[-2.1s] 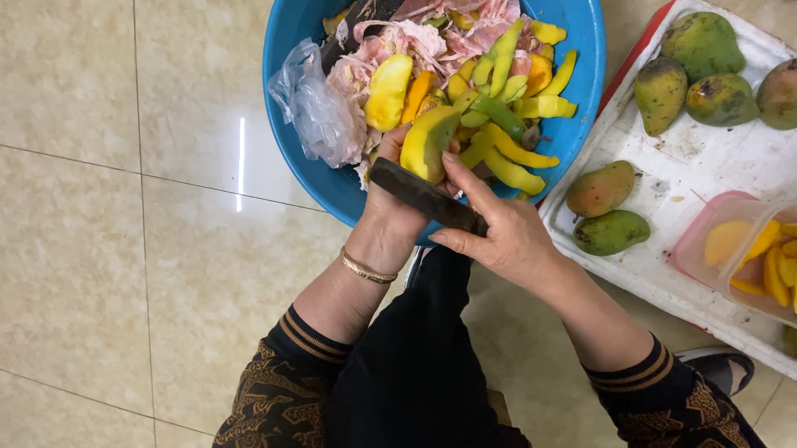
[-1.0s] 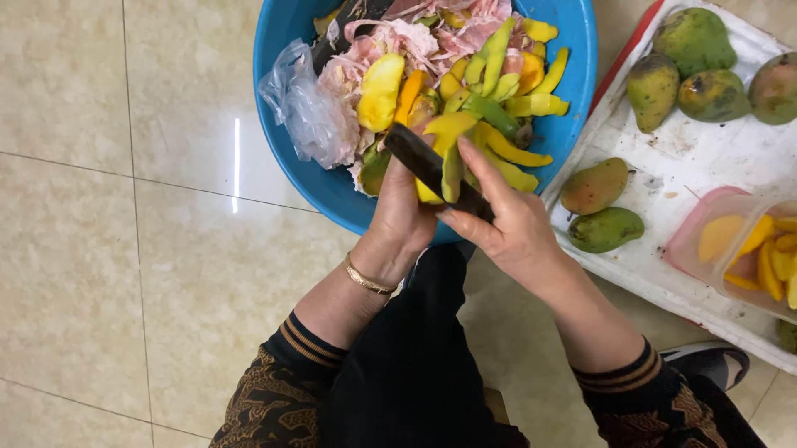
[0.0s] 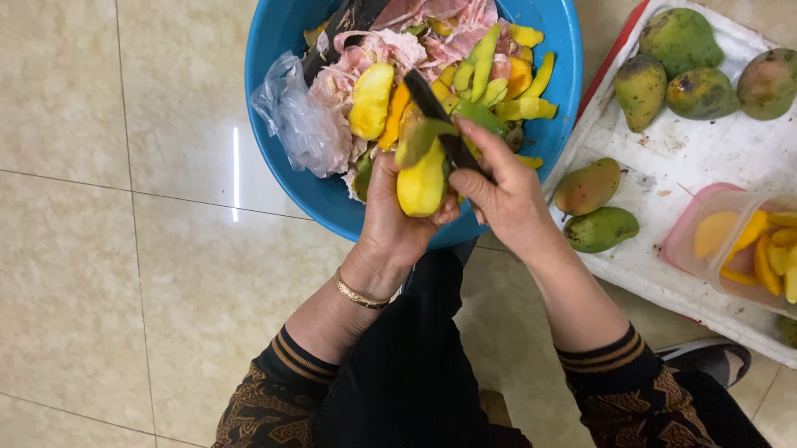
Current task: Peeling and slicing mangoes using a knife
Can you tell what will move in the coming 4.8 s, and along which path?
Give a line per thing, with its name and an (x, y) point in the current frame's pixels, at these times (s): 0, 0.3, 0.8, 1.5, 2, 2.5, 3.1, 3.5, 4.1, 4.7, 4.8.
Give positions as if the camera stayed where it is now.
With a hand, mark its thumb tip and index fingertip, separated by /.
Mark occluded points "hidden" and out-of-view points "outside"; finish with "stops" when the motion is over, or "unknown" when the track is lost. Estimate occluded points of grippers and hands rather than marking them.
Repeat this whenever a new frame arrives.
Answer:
wooden-handled knife with dark blade: (461, 152) (488, 163) (456, 219) (442, 207) (453, 213) (464, 211) (466, 197) (468, 182) (456, 165) (486, 181) (494, 193)
peeled yellow mango: (421, 175) (419, 170) (419, 159) (425, 148) (418, 147) (423, 161) (418, 174) (424, 187) (419, 187) (403, 166) (405, 161)
left hand: (410, 151)/(440, 159) (396, 154)/(430, 149) (392, 134)/(426, 111) (400, 128)/(430, 131) (397, 125)/(426, 124) (409, 138)/(433, 145) (405, 151)/(431, 158) (416, 156)/(441, 170) (407, 153)/(436, 167) (387, 146)/(428, 137) (378, 141)/(432, 134)
right hand: (447, 176)/(460, 118) (492, 142)/(480, 111) (451, 247)/(458, 165) (423, 229)/(435, 153) (437, 241)/(449, 154) (441, 227)/(449, 144) (446, 221)/(467, 133) (446, 208)/(465, 127) (441, 189)/(444, 138) (487, 171)/(478, 129) (492, 182)/(487, 124)

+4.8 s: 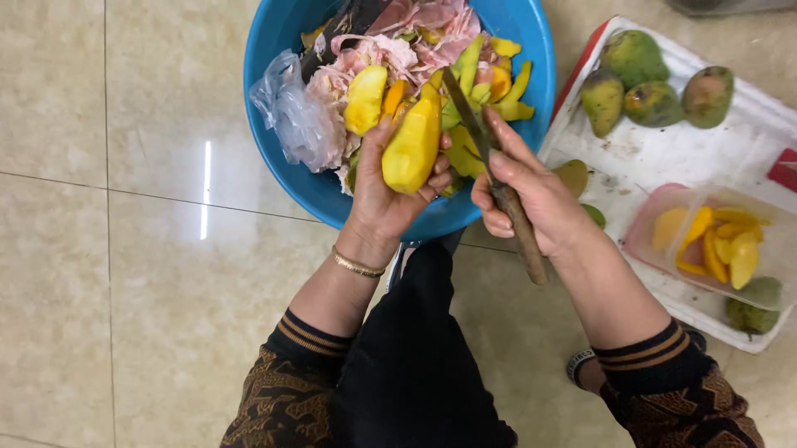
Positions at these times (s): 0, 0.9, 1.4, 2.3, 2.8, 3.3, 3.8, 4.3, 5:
wooden-handled knife with dark blade: (492, 171) outside outside outside outside outside outside outside (776, 311)
peeled yellow mango: (412, 143) outside outside outside outside outside (781, 280) (776, 299) (742, 297)
left hand: (390, 123)/(436, 120) outside outside outside outside outside outside (782, 289)/(783, 282) (755, 280)/(753, 288)

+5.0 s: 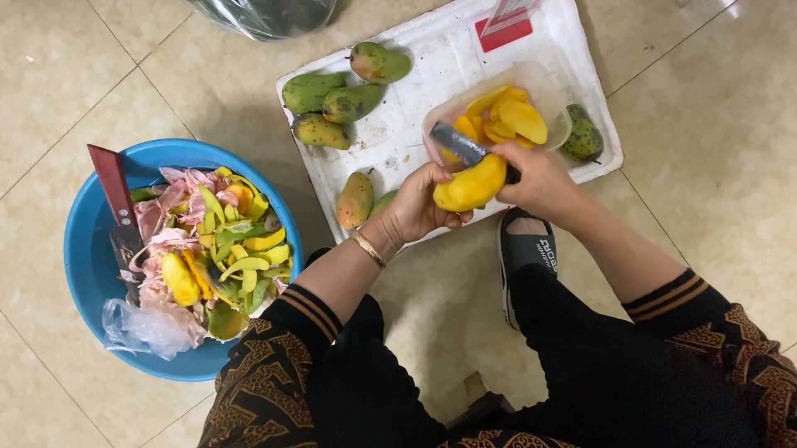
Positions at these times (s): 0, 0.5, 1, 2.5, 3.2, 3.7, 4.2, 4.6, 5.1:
wooden-handled knife with dark blade: (504, 171) (517, 172) (461, 194) (459, 191) (465, 180) (467, 181) (467, 177) (471, 177) (529, 150)
peeled yellow mango: (468, 187) (448, 155) (422, 106) (410, 119) (417, 142) (428, 161) (427, 166) (430, 180) (441, 173)
left hand: (450, 176)/(479, 169) (436, 149)/(447, 129) (398, 86)/(415, 69) (390, 75)/(417, 76) (404, 89)/(431, 100) (429, 101)/(455, 103) (432, 104)/(462, 111) (439, 123)/(457, 139) (437, 120)/(462, 134)
right hand: (488, 193)/(484, 149) (504, 160)/(493, 141) (456, 218)/(456, 129) (450, 217)/(442, 124) (455, 204)/(443, 125) (453, 211)/(438, 127) (454, 206)/(440, 129) (455, 208)/(441, 134) (505, 152)/(494, 147)

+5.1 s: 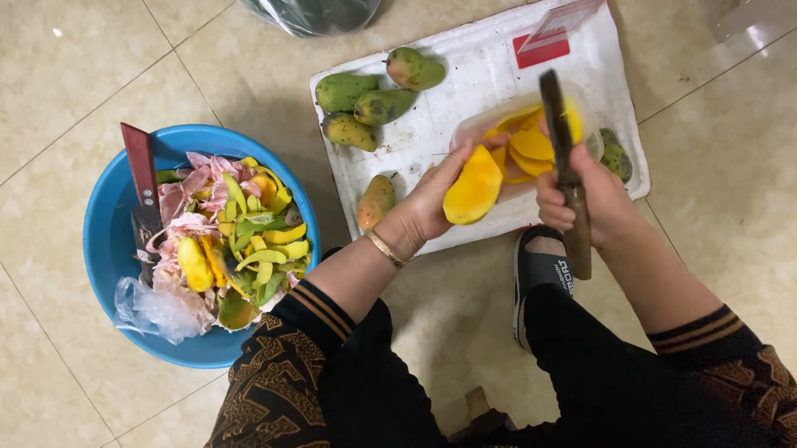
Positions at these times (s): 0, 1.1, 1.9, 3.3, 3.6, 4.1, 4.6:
wooden-handled knife with dark blade: (567, 172) (470, 201) (475, 197) (492, 194) (502, 188) (533, 177) (530, 184)
peeled yellow mango: (473, 185) (449, 138) (464, 159) (464, 167) (472, 168) (504, 149) (500, 163)
left hand: (477, 132)/(498, 149) (427, 80)/(456, 104) (457, 120)/(465, 132) (453, 113)/(468, 129) (452, 115)/(471, 126) (485, 156)/(489, 132) (484, 169)/(492, 154)
right hand: (544, 172)/(531, 165) (468, 228)/(471, 143) (462, 219)/(467, 141) (471, 216)/(469, 138) (483, 208)/(482, 129) (515, 193)/(527, 121) (522, 206)/(529, 124)

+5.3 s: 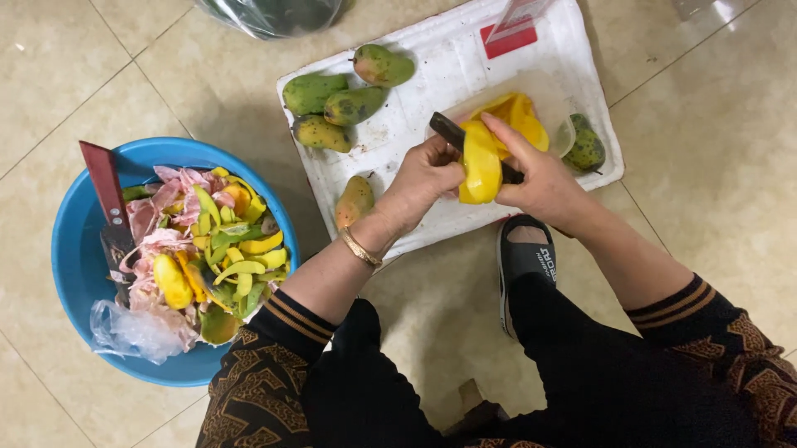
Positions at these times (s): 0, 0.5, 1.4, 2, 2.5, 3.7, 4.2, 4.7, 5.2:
wooden-handled knife with dark blade: (508, 173) (517, 168) (525, 176) (500, 187) (489, 190) (484, 166) (484, 163) (488, 164) (495, 173)
peeled yellow mango: (478, 163) (489, 170) (478, 197) (454, 147) (455, 133) (453, 121) (453, 121) (452, 124) (445, 129)
left hand: (465, 169)/(472, 154) (470, 178)/(478, 167) (460, 200)/(467, 187) (442, 159)/(438, 147) (443, 154)/(436, 138) (446, 145)/(432, 130) (447, 145)/(431, 130) (441, 147)/(429, 130) (435, 150)/(429, 131)
right hand: (494, 196)/(486, 113) (489, 192)/(488, 117) (502, 179)/(502, 170) (493, 179)/(476, 148) (473, 212)/(473, 130) (462, 190)/(478, 128) (462, 183)/(477, 131) (464, 181)/(470, 118) (475, 185)/(479, 110)

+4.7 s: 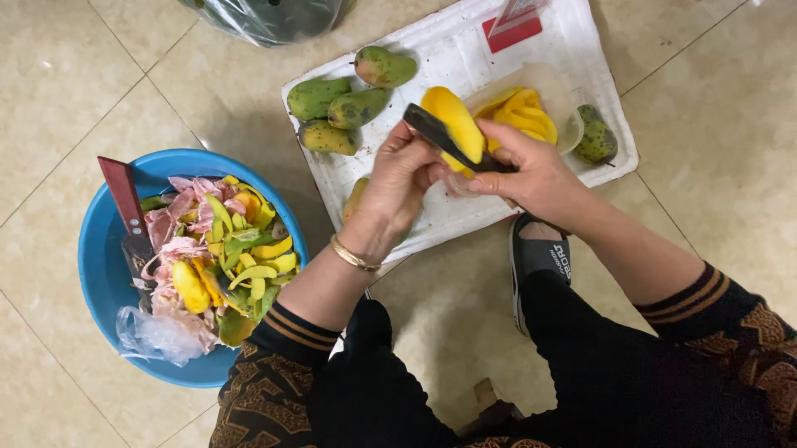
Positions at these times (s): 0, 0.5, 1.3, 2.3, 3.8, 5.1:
wooden-handled knife with dark blade: (489, 165) (497, 174) (496, 165) (499, 161) (544, 173) (509, 182)
peeled yellow mango: (452, 127) (445, 132) (457, 137) (465, 157) (433, 144) (172, 274)
left hand: (442, 150)/(429, 133) (435, 153)/(429, 135) (462, 166)/(445, 129) (455, 164)/(462, 139) (431, 166)/(420, 148) (191, 274)/(111, 275)
right hand: (465, 184)/(469, 119) (477, 188)/(478, 111) (476, 185)/(479, 111) (475, 184)/(475, 119) (523, 161)/(517, 131) (487, 177)/(487, 141)

